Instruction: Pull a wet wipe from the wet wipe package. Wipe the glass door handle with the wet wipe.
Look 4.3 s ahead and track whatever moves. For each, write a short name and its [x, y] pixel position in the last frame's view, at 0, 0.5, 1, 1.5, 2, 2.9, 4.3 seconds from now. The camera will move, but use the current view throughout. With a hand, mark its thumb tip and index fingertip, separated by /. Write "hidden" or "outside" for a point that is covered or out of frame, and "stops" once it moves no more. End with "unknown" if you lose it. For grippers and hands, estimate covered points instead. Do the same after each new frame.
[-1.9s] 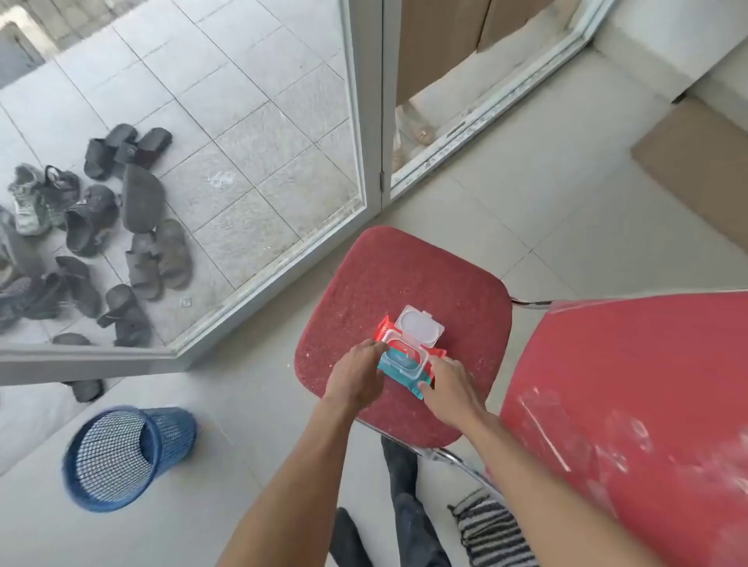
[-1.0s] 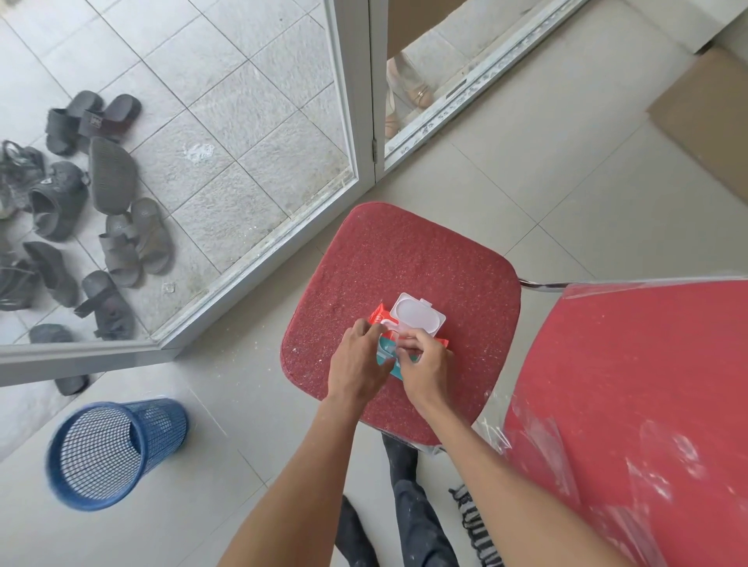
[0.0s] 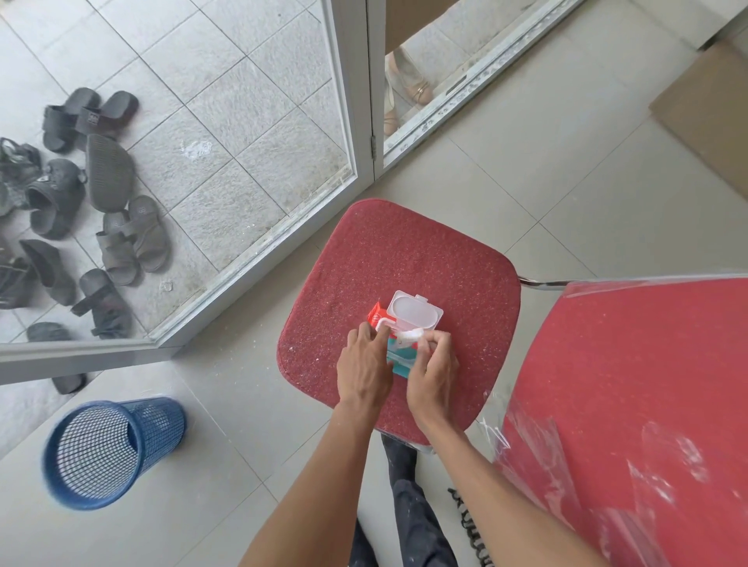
white wet wipe: [410, 337] [435, 284] [436, 288] [408, 350] [385, 347] hidden hidden
left hand: [395, 357]/[385, 327] [388, 385]/[407, 345] [365, 383]/[379, 354] [371, 392]/[392, 349] [362, 378]/[374, 342] unknown
right hand: [428, 345]/[425, 342] [458, 303]/[457, 302] [458, 306]/[456, 307] [420, 363]/[418, 365] [403, 364]/[402, 369] unknown

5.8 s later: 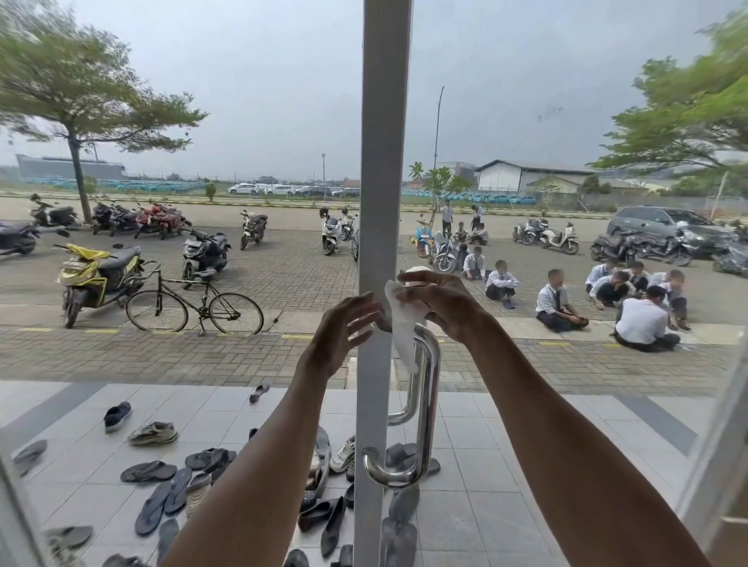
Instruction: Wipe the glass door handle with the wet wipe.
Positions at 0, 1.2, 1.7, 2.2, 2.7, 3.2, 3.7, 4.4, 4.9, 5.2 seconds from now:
white wet wipe: [403, 318] [387, 305] [382, 321] [379, 320] [379, 319] [376, 315] [377, 316] [377, 317] [375, 314] [393, 327]
left hand: [369, 301]/[378, 303] [378, 309]/[369, 282] [371, 331]/[367, 321] [343, 328]/[351, 311] [361, 313]/[361, 301] [370, 303]/[359, 297] [365, 304]/[355, 299] [367, 303]/[356, 299] [363, 310]/[361, 289] [362, 329]/[378, 312]
right hand: [397, 299]/[397, 282] [391, 295]/[396, 292] [393, 310]/[389, 296] [387, 335]/[389, 331] [387, 333]/[385, 323] [383, 321]/[378, 317] [367, 311]/[365, 316] [385, 342]/[384, 334] [385, 320]/[377, 319] [394, 335]/[404, 327]

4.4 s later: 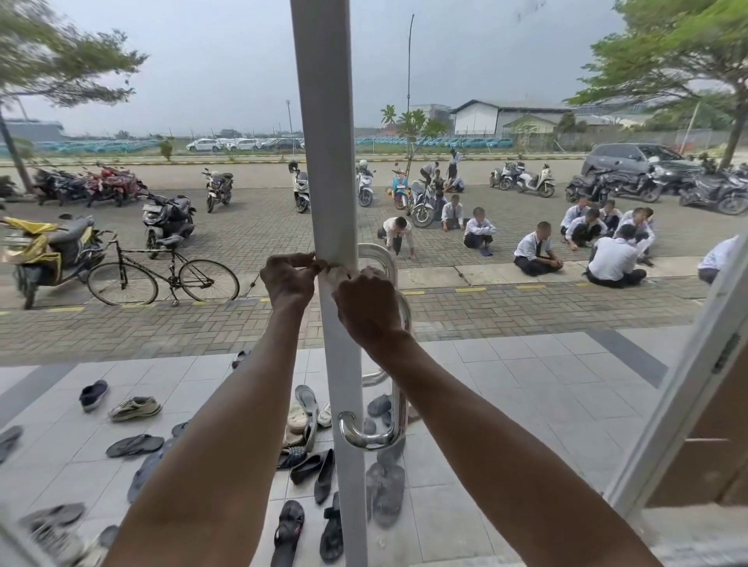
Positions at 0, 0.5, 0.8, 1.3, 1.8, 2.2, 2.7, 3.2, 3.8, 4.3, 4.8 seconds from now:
white wet wipe: [337, 277] [333, 274] [354, 287] [385, 293] [396, 302] [391, 298] [397, 323] [396, 371] [400, 408] [401, 373] [404, 350]
left hand: [326, 262]/[314, 258] [320, 270]/[317, 246] [320, 292]/[338, 271] [323, 292]/[341, 277] [324, 293]/[339, 273] stops
right hand: [347, 305]/[346, 296] [345, 281]/[336, 279] [357, 297]/[368, 287] [387, 304]/[391, 283] [391, 315]/[399, 303] [386, 301]/[391, 304] [387, 324]/[399, 323] [395, 371]/[397, 373] [398, 411]/[398, 416] [390, 370]/[396, 376] [392, 345]/[399, 354]

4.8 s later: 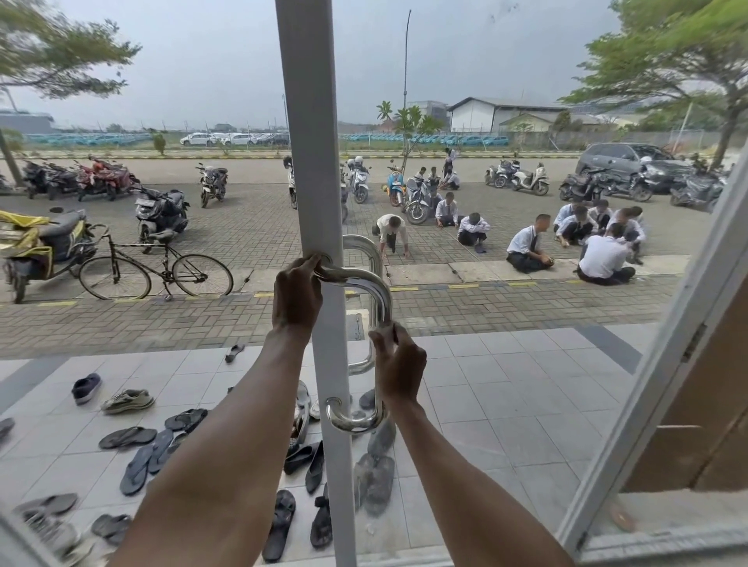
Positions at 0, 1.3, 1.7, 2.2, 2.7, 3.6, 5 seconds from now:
white wet wipe: [385, 334] [381, 344] [385, 340] [382, 330] [382, 302] [380, 297] [383, 359]
left hand: [308, 280]/[321, 258] [369, 370]/[373, 359] [393, 343]/[379, 331] [391, 336]/[385, 325] [390, 299]/[385, 313] [394, 299]/[385, 298] [396, 366]/[387, 355]
right hand: [373, 330]/[380, 338] [403, 323]/[390, 329] [409, 309]/[389, 332] [400, 290]/[390, 302] [403, 289]/[390, 305] [408, 288]/[390, 315] [399, 310]/[382, 302]

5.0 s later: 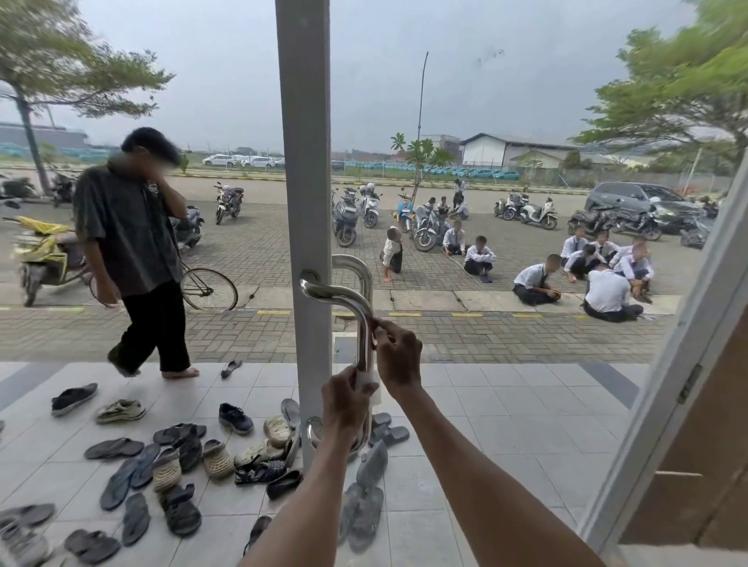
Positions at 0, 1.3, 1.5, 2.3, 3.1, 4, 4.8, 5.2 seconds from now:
white wet wipe: [365, 380] [321, 437] [315, 436] [319, 430] [311, 432] hidden hidden [313, 443]
left hand: [377, 388]/[369, 376] [329, 445]/[345, 435] [317, 455]/[329, 441] [328, 454]/[329, 419] [330, 421]/[314, 461] [323, 427]/[310, 433] [328, 422]/[309, 430] [320, 422]/[325, 430]

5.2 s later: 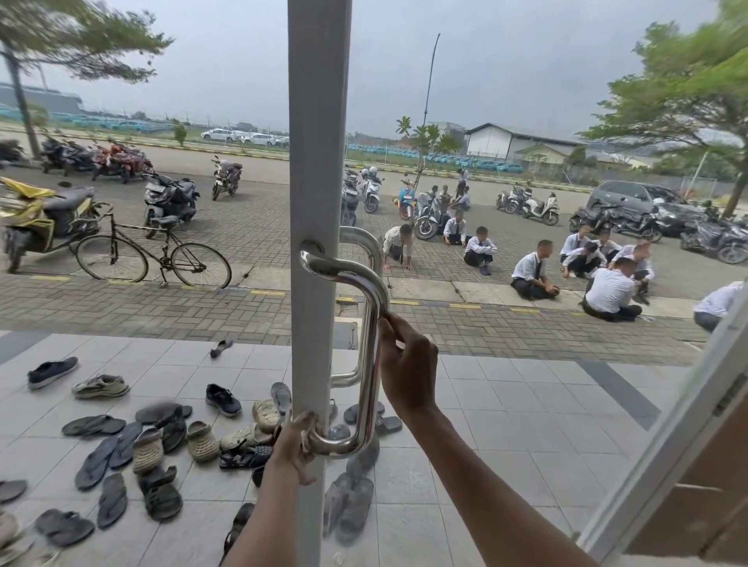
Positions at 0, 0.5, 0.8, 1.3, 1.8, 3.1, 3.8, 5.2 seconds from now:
white wet wipe: [307, 442] [314, 445] [317, 446] [366, 448] [361, 447] [367, 416] [365, 383] [363, 395]
left hand: [316, 418]/[322, 427] [318, 423]/[308, 432] [324, 423]/[333, 430] [365, 425]/[376, 438] [359, 429]/[368, 442] [308, 416]/[297, 368] [298, 363]/[307, 308] [298, 348]/[309, 293]
right hand: [387, 321]/[382, 310] [387, 320]/[383, 310] [386, 319]/[381, 309] [386, 323]/[381, 312] [365, 441]/[373, 451] [354, 409]/[366, 410] [362, 373]/[371, 374] [364, 384]/[367, 386]

